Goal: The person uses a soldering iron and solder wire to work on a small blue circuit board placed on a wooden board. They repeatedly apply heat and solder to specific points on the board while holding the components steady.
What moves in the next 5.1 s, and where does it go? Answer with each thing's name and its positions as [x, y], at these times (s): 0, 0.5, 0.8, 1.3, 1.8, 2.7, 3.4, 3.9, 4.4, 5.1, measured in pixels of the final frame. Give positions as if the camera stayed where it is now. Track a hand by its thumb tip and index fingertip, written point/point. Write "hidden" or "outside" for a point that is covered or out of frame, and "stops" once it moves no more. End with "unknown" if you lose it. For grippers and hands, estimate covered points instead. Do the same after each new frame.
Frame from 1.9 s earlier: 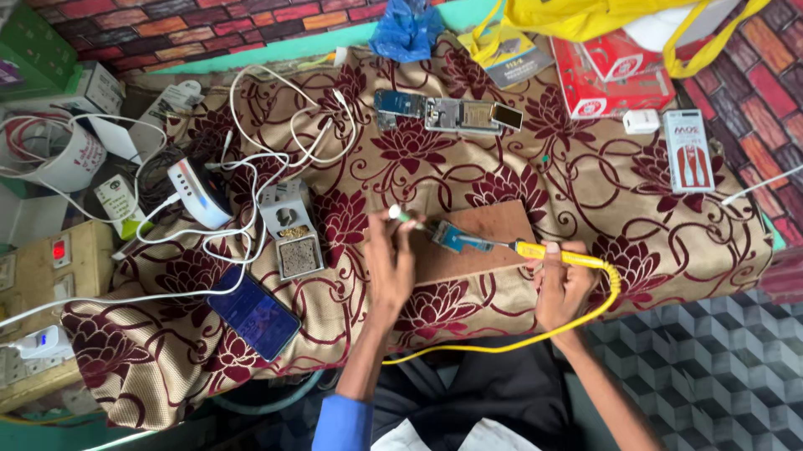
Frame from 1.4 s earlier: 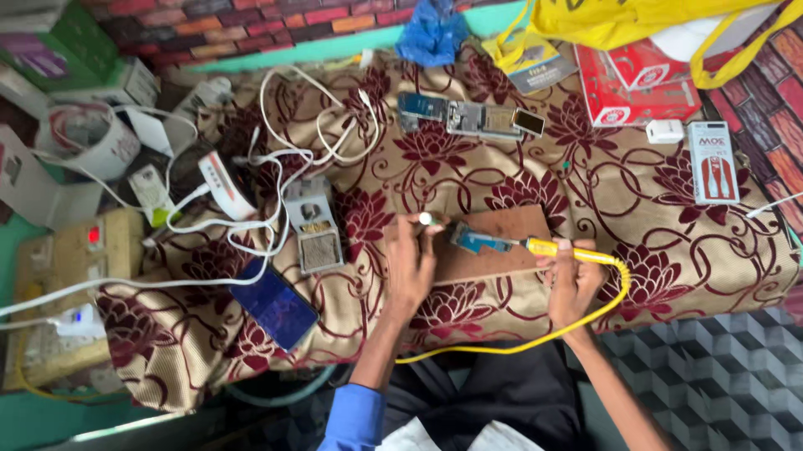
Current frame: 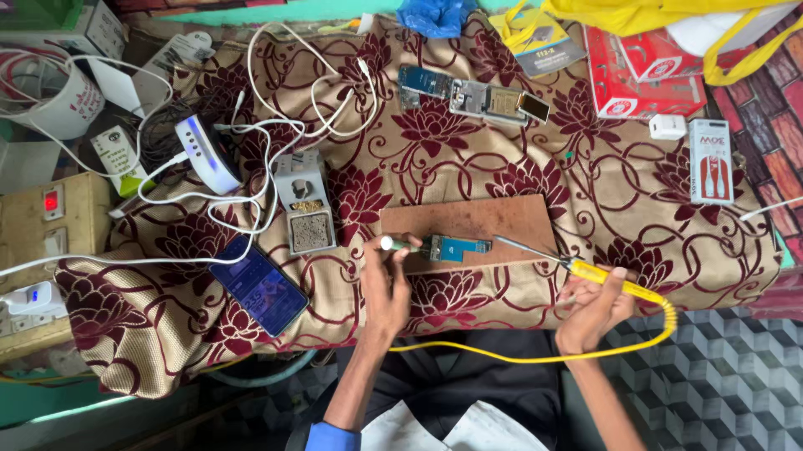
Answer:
yellow soldering iron: [592, 273] [587, 251] [587, 250] [571, 251] [536, 255] [533, 256] [526, 262] stops
green screwdriver with white cap: [399, 244] [397, 256] stops
right hand: [623, 274]/[599, 273] [618, 243]/[598, 252] [618, 242]/[596, 249] [602, 246]/[580, 248] [562, 249]/[545, 250] [555, 250]/[539, 248] [546, 260]/[539, 259] [550, 254]/[537, 250] [550, 254]/[537, 250] [549, 258]/[537, 259]

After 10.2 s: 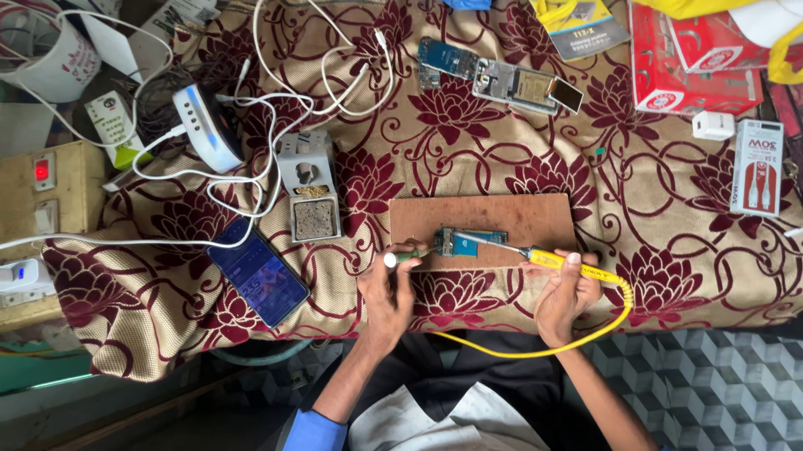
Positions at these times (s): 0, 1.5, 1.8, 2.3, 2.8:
yellow soldering iron: [547, 258] [547, 258] [547, 258] [544, 255] [510, 233]
right hand: [573, 256]/[558, 254] [574, 255]/[557, 252] [570, 256]/[556, 257] [568, 249]/[562, 252] [518, 222]/[527, 237]

